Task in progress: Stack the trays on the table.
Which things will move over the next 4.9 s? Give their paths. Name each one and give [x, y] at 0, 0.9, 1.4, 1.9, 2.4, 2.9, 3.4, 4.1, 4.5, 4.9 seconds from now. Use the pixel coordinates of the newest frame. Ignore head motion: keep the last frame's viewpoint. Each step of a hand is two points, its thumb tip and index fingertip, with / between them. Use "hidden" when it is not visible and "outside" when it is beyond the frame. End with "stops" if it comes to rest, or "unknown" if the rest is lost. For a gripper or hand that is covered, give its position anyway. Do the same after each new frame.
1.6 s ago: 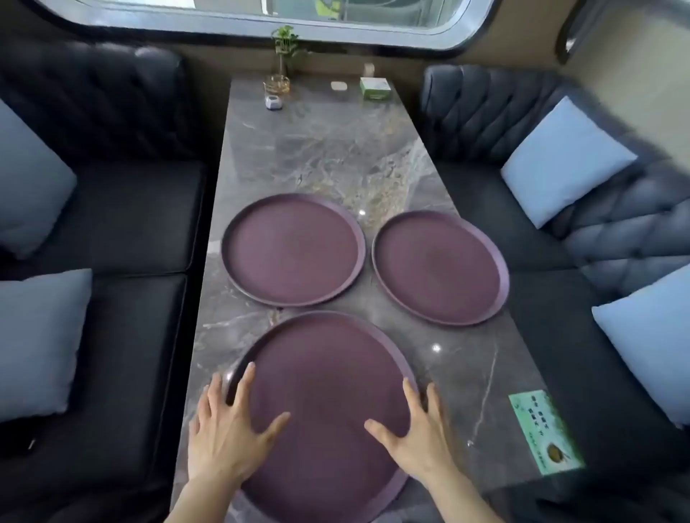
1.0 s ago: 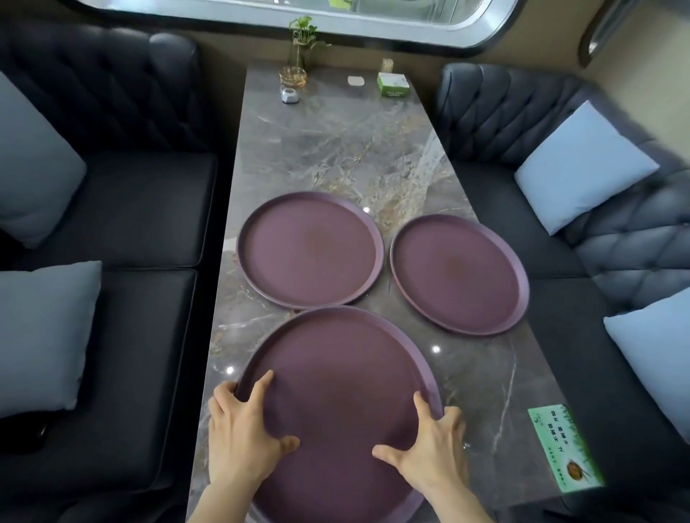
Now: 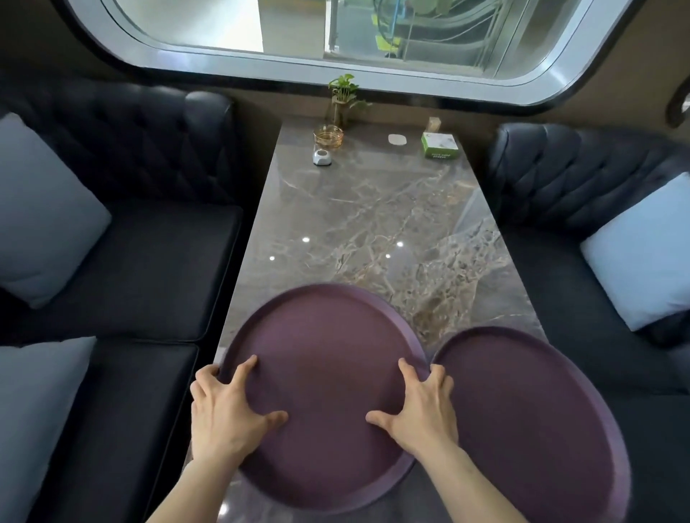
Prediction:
round purple tray: [325, 396] [325, 386] [314, 475] outside outside outside outside hidden hidden hidden
round purple tray: [528, 434] [528, 434] [528, 434] [528, 434] [528, 434] [523, 428] [522, 437] outside outside outside
left hand: [290, 414]/[255, 354] [313, 382]/[276, 321] [299, 481]/[256, 395] outside/[282, 474] [385, 500]/[329, 453] [474, 406]/[425, 371] [433, 414]/[427, 369] outside outside outside
right hand: [364, 411]/[405, 355] [343, 388]/[369, 321] [334, 485]/[367, 393] outside/[409, 483] [482, 522]/[504, 464] [603, 457]/[636, 445] [640, 482]/[648, 453] outside outside outside

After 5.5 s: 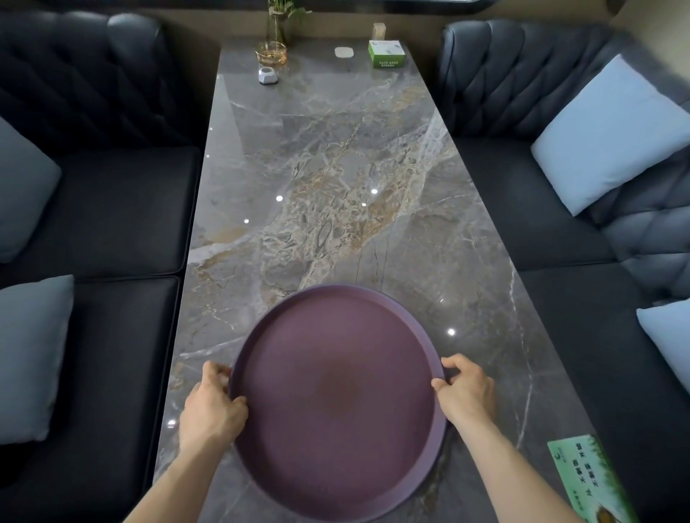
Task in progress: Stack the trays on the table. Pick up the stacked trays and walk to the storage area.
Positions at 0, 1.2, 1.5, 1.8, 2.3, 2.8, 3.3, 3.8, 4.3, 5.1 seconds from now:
round purple tray: [337, 402] [285, 261] [230, 208] [224, 213] [418, 209] outside hidden hidden hidden hidden
left hand: [239, 404]/[230, 378] [157, 239]/[48, 173] [12, 159]/outside outside [227, 137]/[65, 43] outside unknown
right hand: [439, 380]/[442, 364] [391, 225]/[476, 184] [384, 138]/[484, 105] [394, 129]/[505, 94] outside unknown

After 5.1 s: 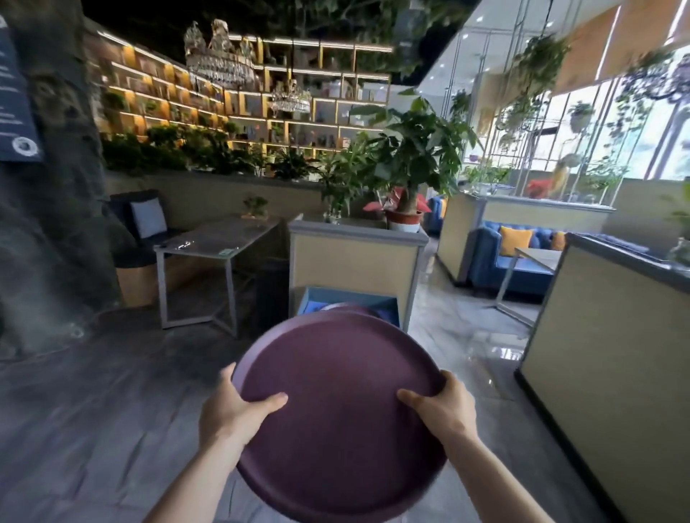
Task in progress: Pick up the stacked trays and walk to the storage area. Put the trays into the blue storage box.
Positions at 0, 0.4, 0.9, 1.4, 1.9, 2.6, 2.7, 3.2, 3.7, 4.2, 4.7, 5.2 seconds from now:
round purple tray: [340, 415] [322, 346] [334, 319] [353, 300] [352, 306] [350, 315] stops
left hand: [288, 395]/[238, 365] [285, 328]/[255, 308] [308, 303]/[285, 291] [334, 289]/[310, 283] [334, 302]/[315, 296] [335, 313]/[315, 306] [336, 313]/[316, 307] [336, 318]/[316, 309] [336, 317]/[318, 303] [341, 318]/[331, 302] [352, 328]/[344, 309] [352, 331]/[346, 312]
right hand: [397, 393]/[425, 383] [365, 336]/[391, 335] [366, 312]/[386, 313] [378, 296]/[394, 298] [373, 304]/[387, 305] [371, 315]/[387, 318] [370, 316]/[388, 318] [373, 323]/[387, 318] [373, 325]/[388, 316] [370, 325]/[382, 308] [358, 335]/[366, 309] [357, 335]/[363, 312]

